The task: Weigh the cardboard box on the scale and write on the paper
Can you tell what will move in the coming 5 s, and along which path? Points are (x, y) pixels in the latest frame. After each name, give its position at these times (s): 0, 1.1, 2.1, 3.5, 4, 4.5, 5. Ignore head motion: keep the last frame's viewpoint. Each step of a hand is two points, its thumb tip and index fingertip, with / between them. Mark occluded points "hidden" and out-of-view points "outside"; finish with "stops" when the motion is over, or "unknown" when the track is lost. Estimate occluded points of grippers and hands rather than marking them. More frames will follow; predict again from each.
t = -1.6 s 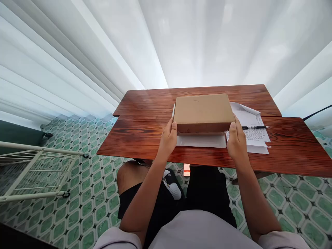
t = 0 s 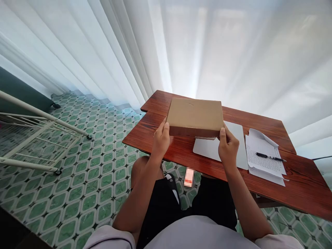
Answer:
brown cardboard box: (195, 117) (170, 124) (170, 125) (209, 127) stops
black pen: (270, 157) (270, 157) (270, 157) (270, 157) (270, 157) (268, 157) (291, 159)
left hand: (166, 123)/(170, 117) (143, 130)/(146, 124) (144, 130)/(147, 125) (270, 178)/(278, 173) (269, 187)/(274, 183) (266, 188)/(273, 186) (276, 183)/(274, 182)
right hand: (223, 129)/(222, 122) (190, 130)/(191, 125) (190, 133)/(190, 125) (271, 154)/(262, 154) (279, 155)/(278, 150) (274, 159)/(273, 155) (288, 162)/(293, 166)

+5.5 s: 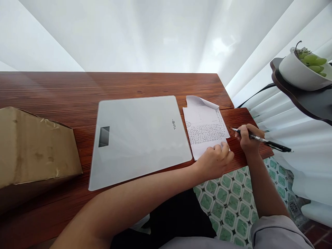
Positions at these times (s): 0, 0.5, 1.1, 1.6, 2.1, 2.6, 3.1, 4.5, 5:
black pen: (263, 140) (251, 135) (252, 135) (252, 134) (252, 134) (253, 133) (256, 136) (211, 120) (211, 120)
left hand: (225, 160)/(223, 156) (226, 161)/(225, 152) (225, 161)/(226, 153) (226, 160)/(225, 153) (225, 160)/(225, 153) (226, 160)/(225, 153) (226, 161)/(225, 155) (200, 216)/(201, 204) outside/(117, 232)
right hand: (242, 125)/(241, 136) (222, 135)/(231, 139) (225, 131)/(228, 138) (226, 130)/(229, 138) (226, 130)/(230, 138) (226, 129)/(230, 138) (232, 124)/(232, 130) (224, 119)/(222, 114) (163, 119)/(159, 119)

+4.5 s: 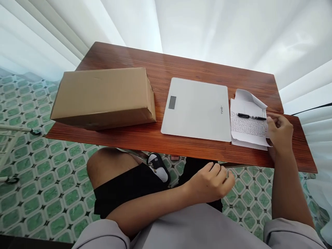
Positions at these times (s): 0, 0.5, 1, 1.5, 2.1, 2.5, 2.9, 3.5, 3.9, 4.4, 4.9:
brown cardboard box: (104, 98) (104, 98) (104, 98) (104, 98) (105, 97) (105, 97) (103, 96) (108, 85) (151, 79) (215, 86) (222, 95)
left hand: (227, 181)/(230, 174) (187, 163)/(186, 155) (80, 116)/(82, 105) (42, 111)/(21, 83) (67, 110)/(57, 93) (66, 110)/(60, 93) (58, 109)/(54, 92) (59, 106)/(53, 81) (102, 95)/(95, 69) (178, 89)/(173, 70) (186, 86)/(189, 82)
right hand: (268, 119)/(267, 115) (233, 96)/(223, 97) (162, 95)/(161, 80) (140, 107)/(142, 91) (139, 110)/(141, 92) (139, 110)/(141, 91) (140, 116)/(142, 90) (156, 114)/(160, 84) (190, 112)/(199, 79) (236, 113)/(250, 88) (242, 117)/(251, 97)

